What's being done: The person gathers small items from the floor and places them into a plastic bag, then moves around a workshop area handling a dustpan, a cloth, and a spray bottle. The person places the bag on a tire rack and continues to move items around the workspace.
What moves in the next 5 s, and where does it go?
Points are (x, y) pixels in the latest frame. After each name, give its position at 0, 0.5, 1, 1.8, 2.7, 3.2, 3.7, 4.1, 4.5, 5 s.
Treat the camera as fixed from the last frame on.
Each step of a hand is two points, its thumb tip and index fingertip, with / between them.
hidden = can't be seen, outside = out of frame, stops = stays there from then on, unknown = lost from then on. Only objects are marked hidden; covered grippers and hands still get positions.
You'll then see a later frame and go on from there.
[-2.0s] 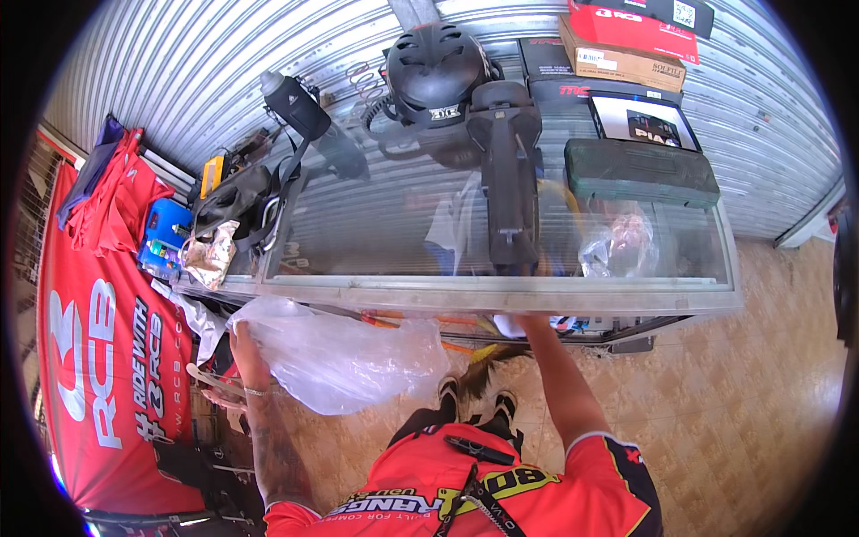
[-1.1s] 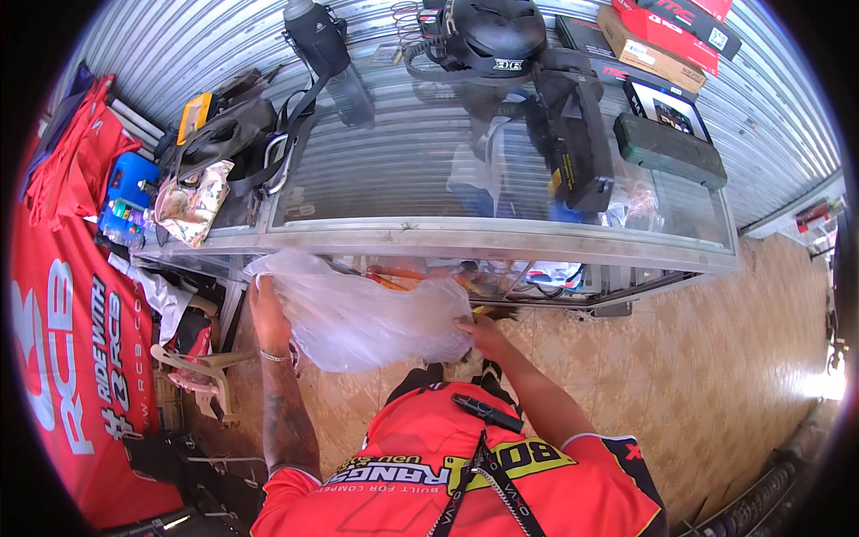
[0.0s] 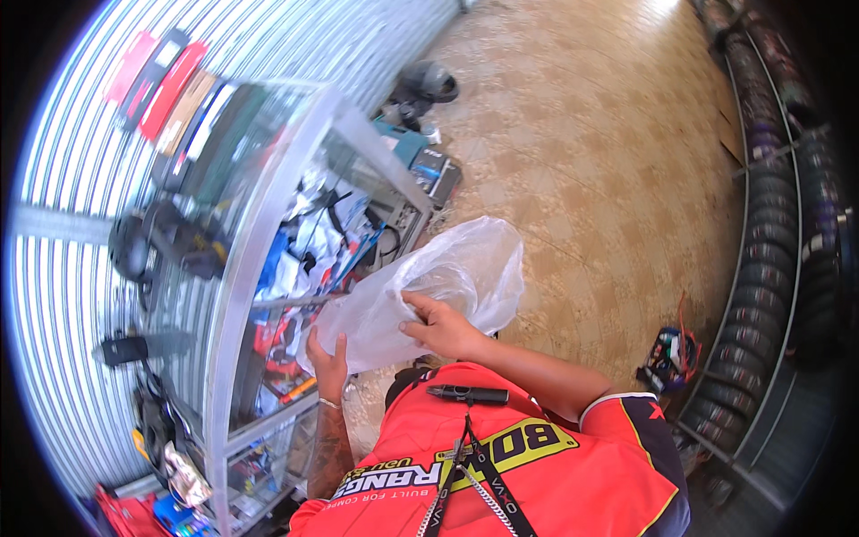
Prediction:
translucent plastic bag: (429, 289) (583, 259) (646, 264) (673, 314) (707, 337) (697, 324) (708, 318) (711, 313) (699, 305) (689, 299)
purple oil bottle: hidden hidden hidden (666, 376) (666, 376) (673, 377) (706, 396) (709, 330) (701, 302) (701, 302)
left hand: (344, 338)/(313, 325) (506, 235)/(508, 244) (587, 236)/(588, 237) (704, 258)/(702, 260) (722, 289)/(722, 288) (712, 291)/(714, 291) (713, 290)/(715, 290) (711, 288)/(712, 287) (703, 280)/(704, 279) (698, 272)/(701, 271)
right hand: (401, 326)/(396, 293) (505, 308)/(492, 269) (574, 259)/(572, 229) (635, 367)/(630, 373) (659, 394)/(658, 400) (673, 380)/(681, 383) (701, 406)/(705, 411) (706, 334)/(702, 339) (681, 352)/(683, 357) (665, 373)/(671, 378)

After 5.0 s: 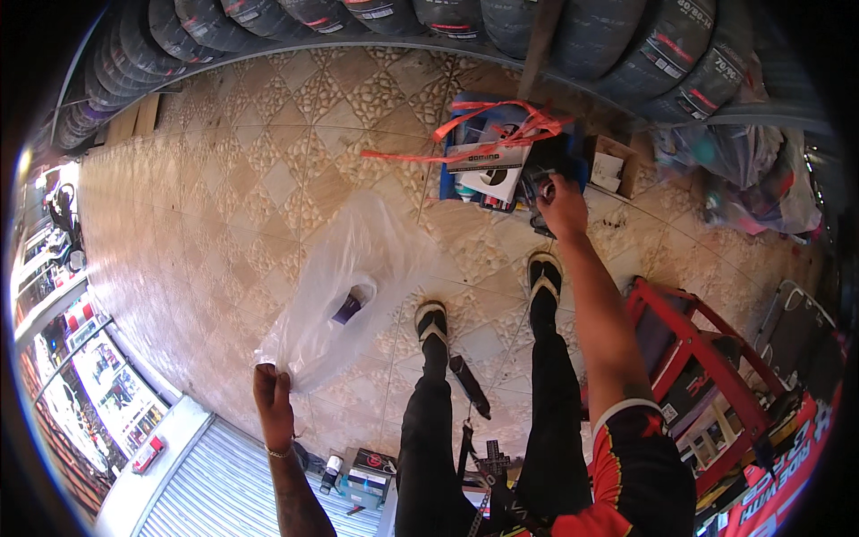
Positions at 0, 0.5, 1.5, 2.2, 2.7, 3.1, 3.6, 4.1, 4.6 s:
translucent plastic bag: (349, 289) (326, 295) (345, 285) (332, 277) (350, 301) (283, 298) (265, 271) (259, 278) (257, 277)
blue long-handled dustpan: (510, 154) (510, 154) (510, 154) (510, 154) (510, 154) (510, 154) (516, 159) (517, 183) (497, 181)
black oil bottle: (545, 181) (400, 228) (320, 329) (320, 329) (320, 329) (320, 329) hidden hidden hidden
orange plastic strap: (494, 132) (494, 132) (494, 132) (494, 132) (494, 132) (494, 132) (494, 132) (494, 132) (487, 162)
flat white box: (491, 179) (491, 179) (491, 179) (491, 179) (491, 179) (491, 179) (491, 179) (491, 179) (432, 253)
clear plastic wrapper: hidden (533, 216) (533, 216) (339, 286) hidden hidden hidden hidden hidden
left hand: (284, 377)/(279, 375) (288, 374)/(281, 373) (294, 380)/(289, 378) (290, 374)/(286, 376) (287, 383)/(283, 383) (260, 395)/(257, 395) (279, 404)/(276, 402) (286, 404)/(282, 403) (287, 399)/(283, 399)
right hand: (542, 200)/(553, 176) (426, 234)/(441, 219) (502, 254)/(514, 241) (344, 301)/(360, 289) (439, 302)/(460, 293) (384, 274)/(384, 247) (573, 47)/(577, 40) (646, 161)/(662, 137) (678, 232)/(689, 228)

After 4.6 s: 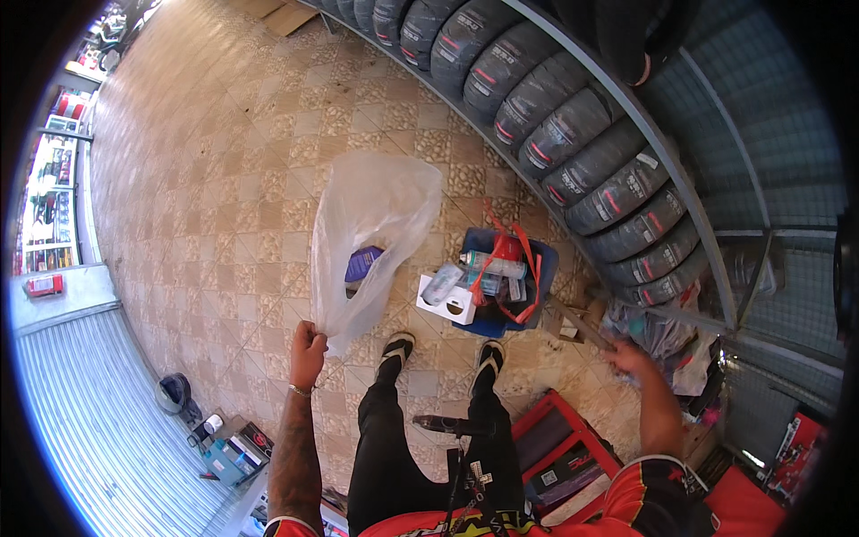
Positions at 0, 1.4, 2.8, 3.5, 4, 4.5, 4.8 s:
translucent plastic bag: (369, 242) (326, 276) (305, 294) (308, 292) (295, 297) (299, 312) (299, 321)
blue long-handled dustpan: (502, 282) (435, 216) (405, 275) (399, 229) (393, 258) (370, 266) (370, 275)
orange plastic strap: (510, 268) (427, 224) (390, 274) (394, 221) (390, 250) (342, 260) (320, 300)
left hand: (321, 335)/(318, 333) (326, 339)/(323, 340) (319, 336)/(315, 340) (300, 308)/(296, 310) (277, 294)/(280, 296) (268, 295)/(273, 294) (266, 308)/(269, 305)
right hand: (601, 354)/(607, 356) (572, 415)/(573, 428) (491, 431)/(498, 437) (479, 388)/(485, 396) (487, 409)/(496, 411) (486, 401)/(498, 389) (494, 392)/(507, 374)

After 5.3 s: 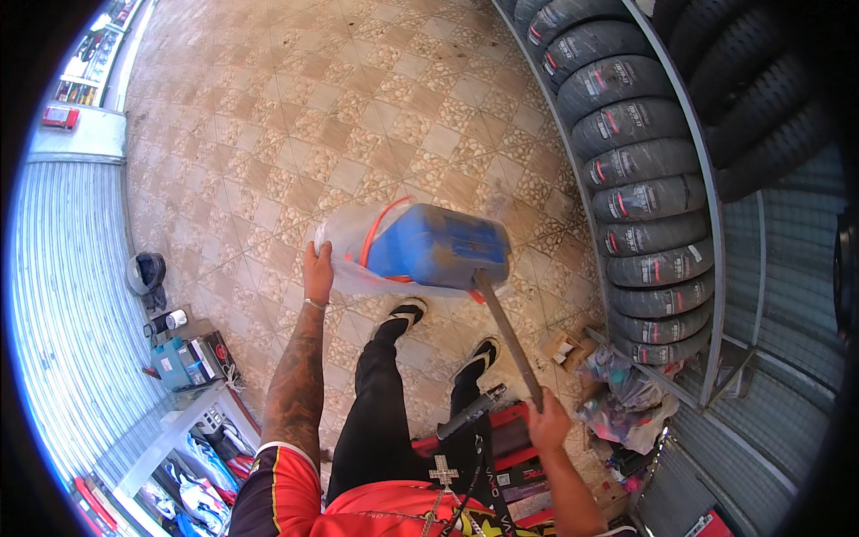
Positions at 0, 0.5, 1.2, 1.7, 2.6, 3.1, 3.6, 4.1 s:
translucent plastic bag: (349, 250) (340, 254) (377, 279) (387, 269) (391, 250) (398, 241) (400, 238) (404, 233)
blue long-handled dustpan: (436, 247) (442, 229) (432, 222) (441, 192) (501, 125) (501, 129) (507, 130) (511, 139)
orange plastic strap: (372, 242) (358, 232) (335, 241) (419, 191) stops
left hand: (327, 243)/(328, 242) (321, 249)/(323, 250) (338, 259)/(337, 261) (338, 258)/(339, 258) (342, 260)/(341, 256) (349, 265)/(344, 261) stops
right hand: (531, 401)/(546, 387) (540, 406)/(556, 392) (533, 399)/(546, 385) (547, 395)/(560, 381) (582, 293)/(579, 304) (556, 176)/(556, 180) (574, 138)/(569, 136) (545, 192)/(564, 189)

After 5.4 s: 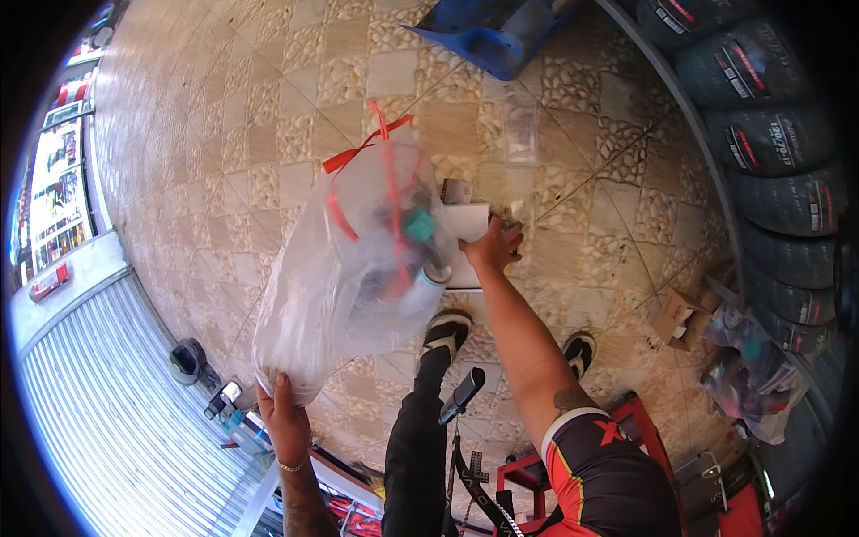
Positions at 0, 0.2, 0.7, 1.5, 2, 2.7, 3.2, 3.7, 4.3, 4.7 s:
translucent plastic bag: (352, 262) (340, 270) (326, 271) (293, 318) (257, 312) (269, 325) (299, 300) (304, 302) (313, 295) (308, 291)
flat white box: (466, 242) (449, 268) (441, 272) (278, 284) (310, 402) (335, 354) (325, 325) stops
grey printed packaging card: (456, 192) (456, 192) (456, 192) (456, 192) (456, 192) (456, 192) (398, 208) (343, 238) (288, 312) (288, 312)
clear plastic blister pack: (519, 129) (519, 129) (519, 129) (519, 129) (519, 129) (519, 129) (519, 129) (519, 129) (518, 119) (431, 188)
left hand: (275, 377)/(270, 355) (277, 375)/(272, 353) (274, 372)/(268, 352) (257, 382)/(257, 365) (259, 399)/(262, 385) (254, 404)/(254, 388) (257, 398)/(252, 379) (255, 397)/(249, 378) (255, 392)/(250, 375) (252, 383)/(249, 366)
right hand: (459, 241)/(500, 214) (447, 265)/(470, 225) (409, 241)/(447, 228) (347, 293)/(323, 265) (309, 379)/(315, 370) (340, 330)/(380, 323) (423, 229)/(444, 213) (404, 251)/(399, 241) (495, 150)/(528, 128) (430, 220)/(446, 202)

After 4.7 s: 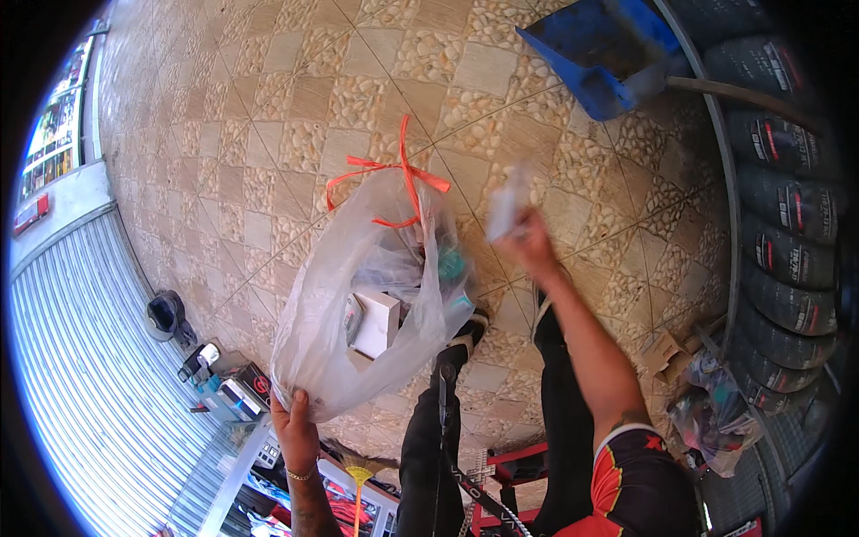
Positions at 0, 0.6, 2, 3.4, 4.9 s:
translucent plastic bag: (369, 293) (369, 296) (613, 432) (593, 418) (587, 361)
orange plastic strap: (399, 170) (399, 170) (399, 170) (461, 378) (604, 373)
left hand: (298, 392)/(288, 369) (295, 398)/(289, 376) (384, 477)/(376, 456) (402, 486)/(403, 478) (434, 484)/(394, 433)
right hand: (500, 239)/(516, 224) (454, 236)/(462, 237) (695, 422)/(675, 424) (544, 455)/(536, 459) (680, 384)/(679, 381)

